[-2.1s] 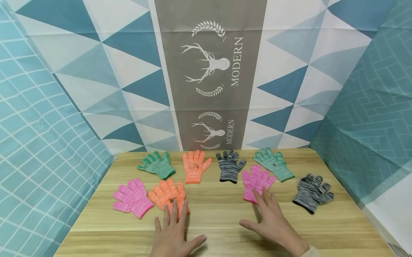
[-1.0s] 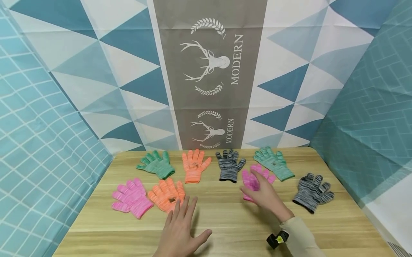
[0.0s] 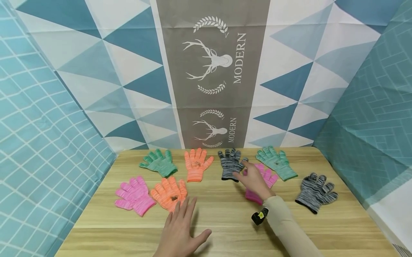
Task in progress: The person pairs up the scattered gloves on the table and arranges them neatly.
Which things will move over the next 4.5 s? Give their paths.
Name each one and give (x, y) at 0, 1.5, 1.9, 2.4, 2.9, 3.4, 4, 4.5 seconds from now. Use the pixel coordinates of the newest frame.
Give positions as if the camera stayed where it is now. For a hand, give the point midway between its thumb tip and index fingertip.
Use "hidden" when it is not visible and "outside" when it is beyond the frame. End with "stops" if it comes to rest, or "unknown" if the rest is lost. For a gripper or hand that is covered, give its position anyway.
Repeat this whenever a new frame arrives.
gray and black knit glove: (230, 165) (228, 171) (228, 174) (235, 177) (254, 173) (286, 171) (321, 179) (339, 187)
left hand: (200, 214) (196, 215) (196, 215) (197, 216) (200, 216) (216, 216) (261, 217) (290, 222)
right hand: (235, 167) (231, 176) (230, 176) (236, 172) (259, 167) (295, 166) (335, 174) (357, 182)

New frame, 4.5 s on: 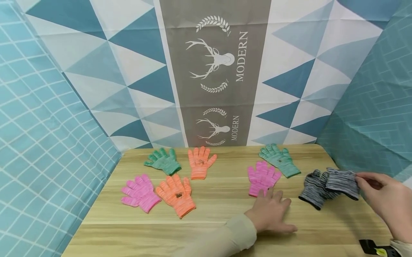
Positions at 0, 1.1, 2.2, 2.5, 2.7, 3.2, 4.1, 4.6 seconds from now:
gray and black knit glove: (342, 183) (346, 186) (342, 182) (334, 179) (327, 178) (308, 175) (270, 178) (249, 182)
gray and black knit glove: (315, 191) (310, 199) (266, 203) (237, 198) (224, 189) (228, 195) (230, 206) (226, 205)
left hand: (293, 218) (300, 219) (249, 212) (225, 202) (211, 191) (218, 209) (223, 218) (216, 211)
right hand: (360, 178) (364, 181) (360, 177) (351, 174) (343, 172) (319, 168) (277, 174) (253, 177)

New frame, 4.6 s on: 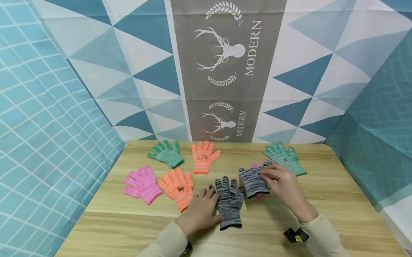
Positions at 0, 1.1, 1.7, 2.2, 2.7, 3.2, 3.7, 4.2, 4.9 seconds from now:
gray and black knit glove: (254, 181) (228, 201) (226, 201) (225, 201) (225, 199) (226, 199) (227, 201) stops
gray and black knit glove: (229, 203) (230, 222) (230, 222) hidden hidden hidden hidden hidden hidden
left hand: (218, 208) (214, 205) (213, 204) (209, 207) (218, 227) (224, 228) (227, 230) (227, 231) (228, 234)
right hand: (258, 177) (231, 200) (228, 206) (228, 209) (227, 225) (228, 231) (239, 191) stops

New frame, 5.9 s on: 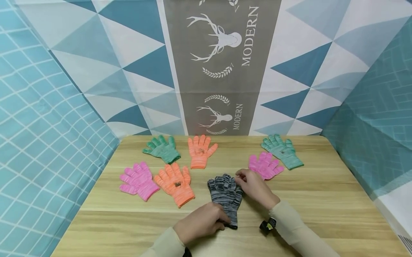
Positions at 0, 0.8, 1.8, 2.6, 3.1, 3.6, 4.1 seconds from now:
left hand: (225, 229) (225, 230) (225, 230) (225, 230) (225, 220) (218, 202) (219, 204)
right hand: (232, 179) (232, 179) (221, 176) (224, 176) (221, 177) (215, 179) (215, 180)

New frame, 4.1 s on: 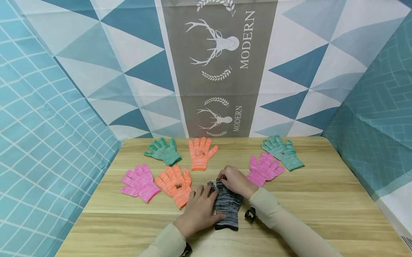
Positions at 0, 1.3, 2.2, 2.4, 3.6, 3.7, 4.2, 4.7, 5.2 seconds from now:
gray and black knit glove: (228, 203) (226, 202) (224, 202) (224, 202) (222, 201) (222, 202) (221, 202) (221, 195) (222, 190)
left hand: (219, 205) (224, 205) (218, 207) (219, 206) (213, 206) (213, 206) (214, 206) (213, 199) (214, 194)
right hand: (215, 181) (224, 195) (220, 190) (217, 190) (225, 205) (227, 207) (225, 208) (222, 205) (222, 200)

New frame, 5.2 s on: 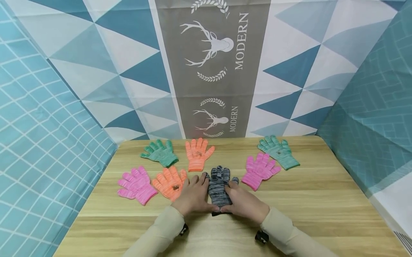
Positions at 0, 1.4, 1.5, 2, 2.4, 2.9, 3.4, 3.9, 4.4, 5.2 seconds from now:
gray and black knit glove: (219, 190) (221, 179) (222, 178) (224, 173) (224, 171) (224, 169) (225, 167) (226, 166) (228, 164) (230, 160)
left hand: (211, 194) (215, 184) (215, 183) (217, 179) (218, 177) (219, 175) (219, 174) (220, 173) (222, 172) (223, 169)
right hand: (219, 200) (218, 193) (218, 192) (220, 188) (220, 186) (221, 183) (221, 182) (222, 181) (223, 179) (225, 176)

